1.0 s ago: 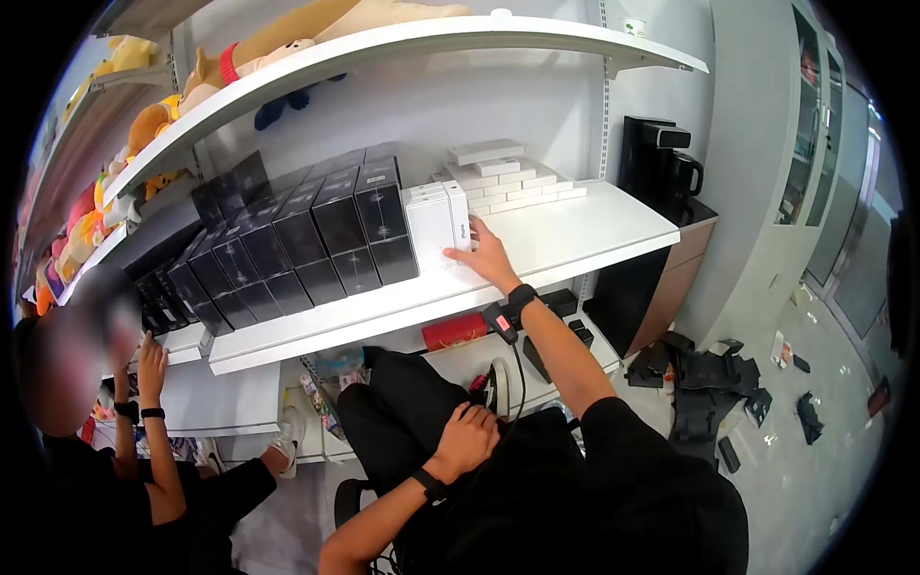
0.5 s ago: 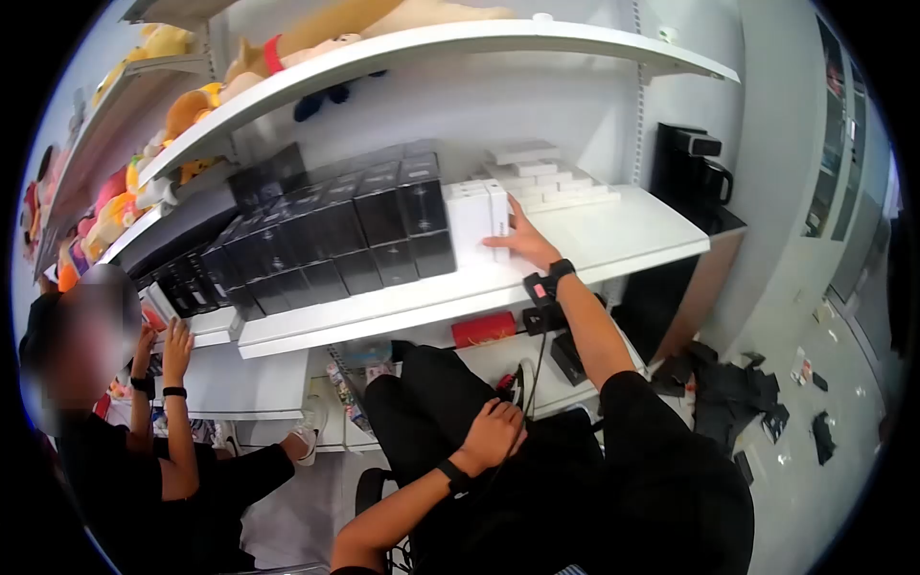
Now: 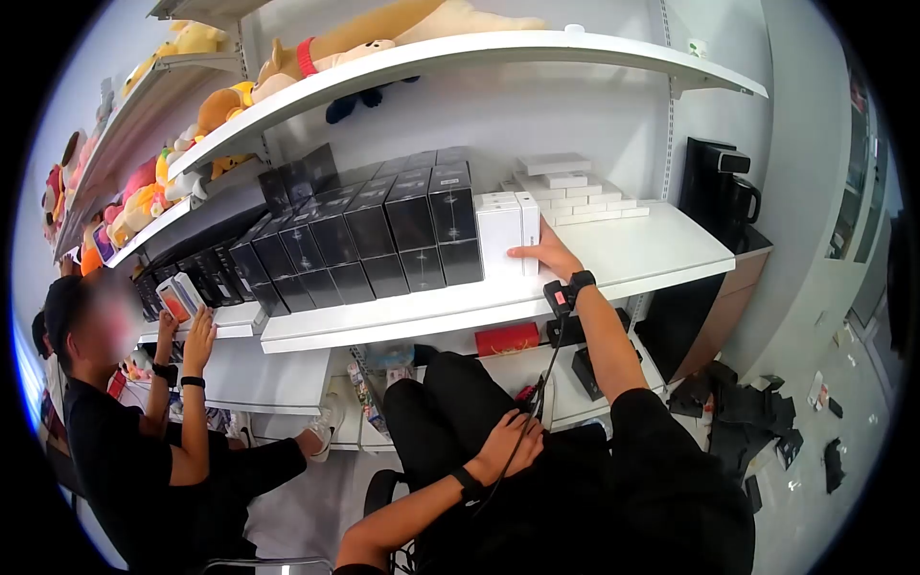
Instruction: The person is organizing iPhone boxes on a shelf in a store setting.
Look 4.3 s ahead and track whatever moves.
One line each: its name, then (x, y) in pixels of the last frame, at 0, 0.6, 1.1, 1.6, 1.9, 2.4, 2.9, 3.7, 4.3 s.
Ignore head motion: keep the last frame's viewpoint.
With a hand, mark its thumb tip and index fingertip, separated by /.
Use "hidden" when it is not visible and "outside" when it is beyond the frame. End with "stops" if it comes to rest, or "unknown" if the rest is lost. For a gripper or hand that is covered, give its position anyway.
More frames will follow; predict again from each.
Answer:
right hand: (510, 254)/(523, 207) (530, 250)/(500, 194) (515, 262)/(500, 213) (517, 261)/(501, 213) (514, 262)/(500, 213) (514, 261)/(499, 214) (498, 258)/(498, 210) (505, 254)/(508, 219) (503, 257)/(503, 222)

